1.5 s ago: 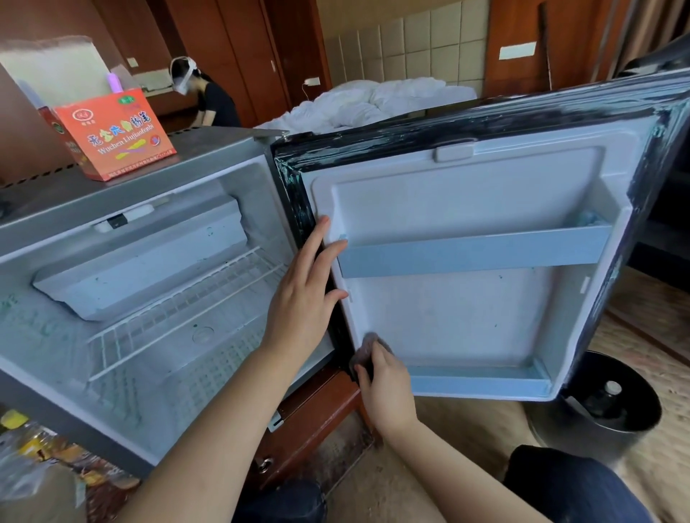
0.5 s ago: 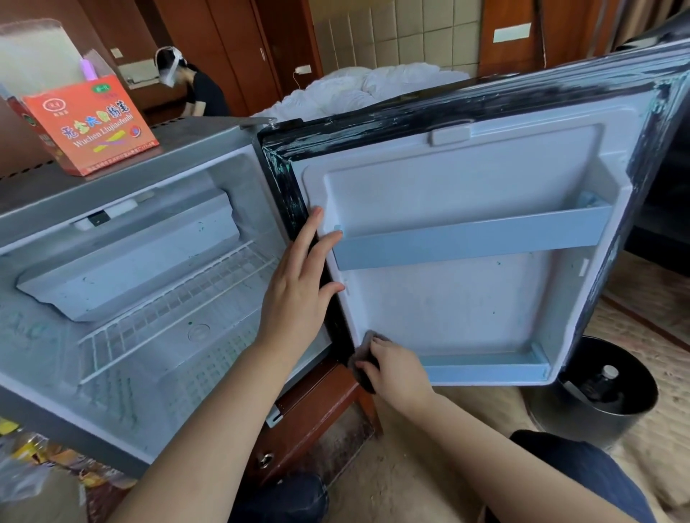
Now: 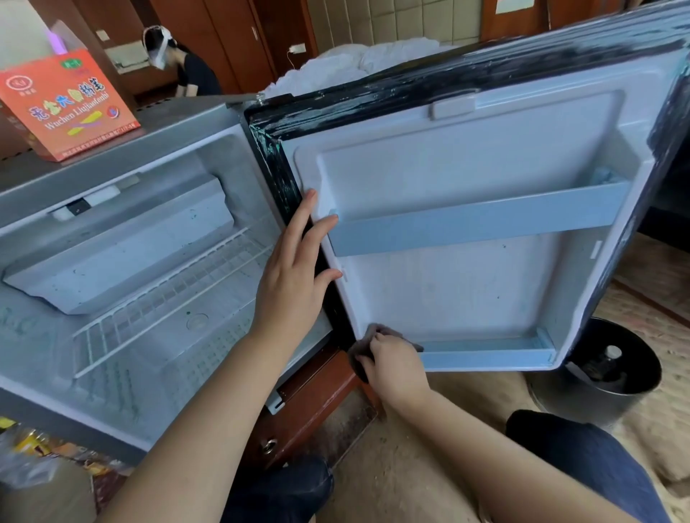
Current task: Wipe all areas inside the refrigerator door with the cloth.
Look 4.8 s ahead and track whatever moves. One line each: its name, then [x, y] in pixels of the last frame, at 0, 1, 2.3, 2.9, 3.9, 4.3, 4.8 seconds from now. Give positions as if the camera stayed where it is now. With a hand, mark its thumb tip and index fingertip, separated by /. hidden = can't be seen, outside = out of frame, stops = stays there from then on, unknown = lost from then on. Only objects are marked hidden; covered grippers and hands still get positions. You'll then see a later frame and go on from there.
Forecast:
brown cleaning cloth: [372, 345] [370, 345] [382, 351] [386, 352] [432, 343] [429, 356] [422, 358]
left hand: [338, 266]/[328, 217] [338, 268]/[327, 217] [388, 235]/[372, 212] [384, 243]/[365, 222] [390, 236]/[369, 218] stops
right hand: [360, 347]/[365, 346] [356, 377]/[370, 369] [386, 362]/[370, 339] [403, 363]/[383, 354] [460, 364]/[440, 343] [448, 380]/[442, 360] [440, 374]/[437, 357]

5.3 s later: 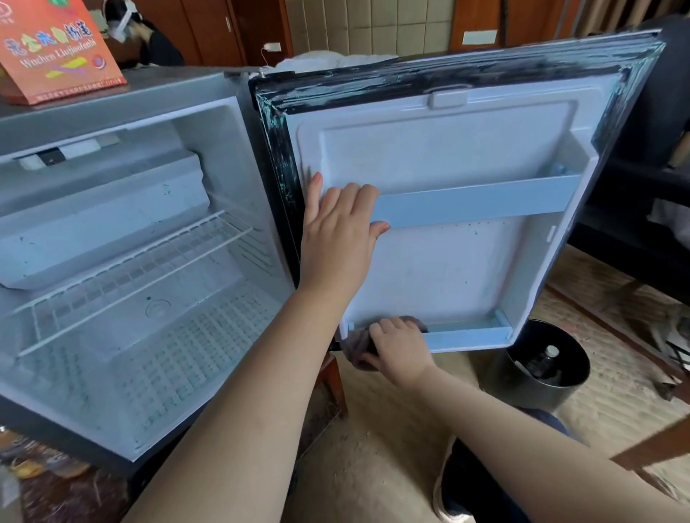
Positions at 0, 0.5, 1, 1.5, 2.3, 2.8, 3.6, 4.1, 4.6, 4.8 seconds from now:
brown cleaning cloth: [370, 341] [410, 338] [465, 341] [488, 432] [498, 390] [509, 400] [498, 405] [481, 331] [452, 356] [476, 396]
mini fridge door with blue shelves: [445, 210] [439, 207] [434, 217] [428, 217] [427, 217] [425, 224] [427, 218] [435, 221] [433, 221] [429, 216]
left hand: [381, 218]/[364, 199] [382, 218]/[364, 199] [375, 223]/[357, 204] [370, 225]/[357, 203] [367, 223]/[351, 207] [362, 228]/[346, 211] [367, 224]/[351, 209] [366, 224]/[350, 205] [365, 229]/[348, 211] [370, 223]/[352, 205]
right hand: [360, 355]/[377, 340] [421, 371]/[427, 346] [492, 375]/[475, 342] [509, 409]/[489, 391] [511, 364]/[516, 369] [520, 370]/[520, 375] [508, 379]/[517, 387] [484, 348]/[472, 319] [452, 400]/[441, 381] [492, 414]/[489, 388]

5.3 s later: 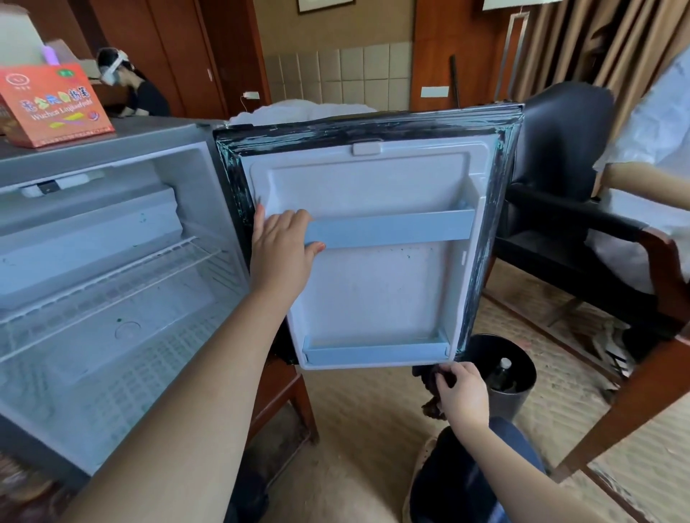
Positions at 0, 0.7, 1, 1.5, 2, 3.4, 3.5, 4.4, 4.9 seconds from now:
brown cleaning cloth: [432, 388] [437, 376] [440, 393] [435, 378] [421, 420] [443, 377] [440, 378] [436, 374] [439, 384]
mini fridge door with blue shelves: [371, 235] [367, 235] [366, 235] [364, 234] [366, 233] [398, 273] stops
left hand: [316, 240]/[301, 229] [316, 238]/[303, 225] [317, 240]/[304, 226] [316, 258]/[306, 212] [408, 409]/[405, 390] [421, 346]/[420, 341] [420, 345]/[419, 343] [414, 348]/[419, 344] [412, 348]/[419, 345]
right hand: [441, 372]/[439, 370] [447, 354]/[446, 351] [444, 376]/[441, 375] [441, 376]/[441, 362] [433, 424]/[430, 409] [449, 357]/[450, 360] [447, 355]/[449, 360] [452, 353]/[450, 352] [451, 367]/[451, 358]

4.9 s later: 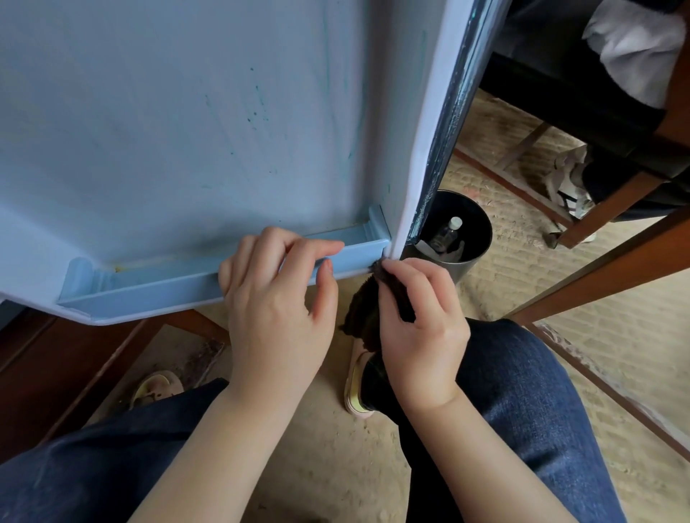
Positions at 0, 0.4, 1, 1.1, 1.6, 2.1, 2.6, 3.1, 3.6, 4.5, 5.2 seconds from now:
brown cleaning cloth: [372, 307] [378, 329] [372, 324] [380, 336] [372, 311] [382, 326] [389, 316] [384, 294] [381, 357] [379, 350] [384, 328]
mini fridge door with blue shelves: [232, 65] [228, 68] [228, 76] [228, 76] [231, 80] [248, 79] [250, 67] [246, 56] [233, 47] [211, 24] [215, 43]
left hand: [314, 256]/[329, 248] [310, 255]/[328, 249] [307, 251]/[328, 245] [309, 248]/[330, 243] [305, 249]/[327, 244] [307, 259]/[323, 254] [308, 264]/[324, 260] [309, 262]/[326, 257] [308, 262]/[323, 258] [308, 263]/[323, 262] [309, 267]/[325, 266]
right hand: [393, 273]/[393, 259] [402, 291]/[403, 277] [389, 279]/[385, 268] [390, 301]/[385, 290] [387, 266]/[384, 256] [380, 297]/[372, 292] [396, 280]/[388, 273] [401, 281]/[386, 271] [402, 304]/[394, 298] [388, 308]/[378, 298] [400, 289]/[385, 282]

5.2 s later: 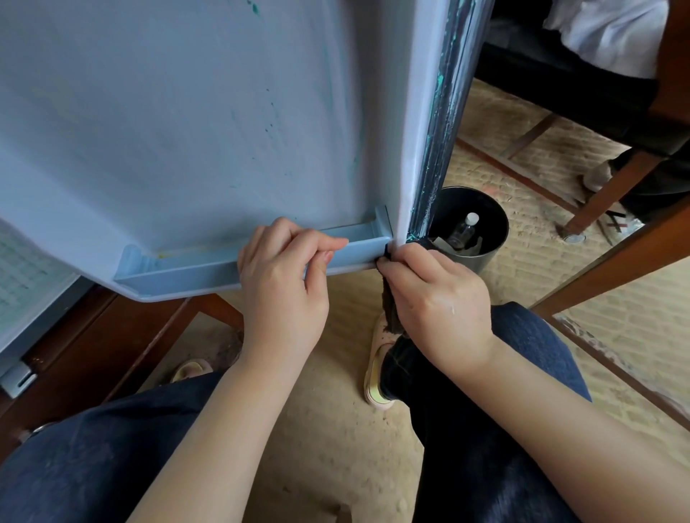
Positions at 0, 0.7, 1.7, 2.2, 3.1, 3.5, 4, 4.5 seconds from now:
brown cleaning cloth: [390, 302] [388, 309] [388, 315] [387, 303] [248, 243] [98, 53] [113, 28] [265, 13]
mini fridge door with blue shelves: [243, 59] [262, 63] [254, 48] outside outside outside outside outside
left hand: [322, 244]/[335, 243] [353, 230]/[351, 240] [352, 241]/[351, 253] [360, 232]/[357, 243] [213, 222]/[211, 215] [38, 59]/[6, 20] [91, 9]/[59, 10] [335, 25]/[350, 13]
right hand: [404, 267]/[390, 260] [396, 263]/[391, 262] [397, 271]/[389, 268] [392, 265]/[388, 261] [262, 217]/[301, 187] [315, 251]/[315, 247] [312, 267]/[312, 259] [329, 243]/[322, 236]

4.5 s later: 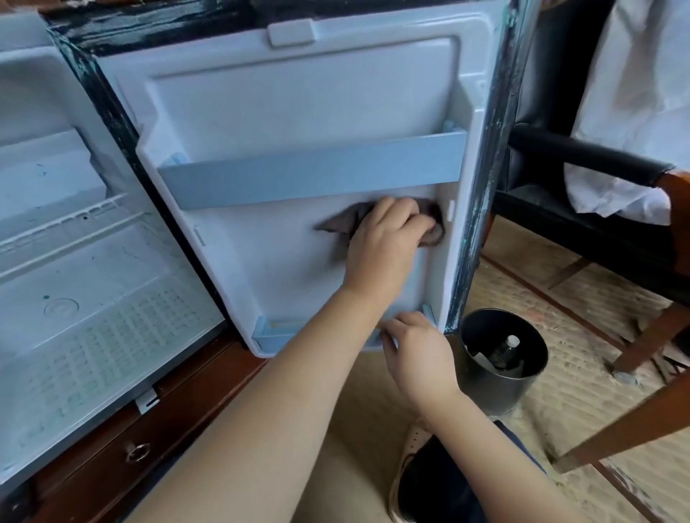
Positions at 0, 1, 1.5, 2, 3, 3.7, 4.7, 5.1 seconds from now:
brown cleaning cloth: [377, 221] [293, 290] [309, 345] [318, 347] [347, 322] [257, 312] [414, 266] [413, 250]
mini fridge door with blue shelves: [323, 178] [329, 179] [322, 187] [322, 187] [341, 177] [344, 185] [341, 161] [342, 159]
left hand: [412, 230]/[421, 226] [288, 292]/[300, 277] [291, 341]/[303, 322] [276, 336]/[274, 340] [274, 356]/[282, 339] [264, 372]/[274, 336] [349, 331]/[346, 321] [346, 335]/[343, 323]
right hand: [387, 343]/[383, 337] [386, 348]/[374, 333] [331, 355]/[325, 319] [362, 327]/[373, 316] [362, 316]/[355, 305] [265, 315]/[255, 314] [434, 265]/[436, 246] [433, 234]/[426, 223]

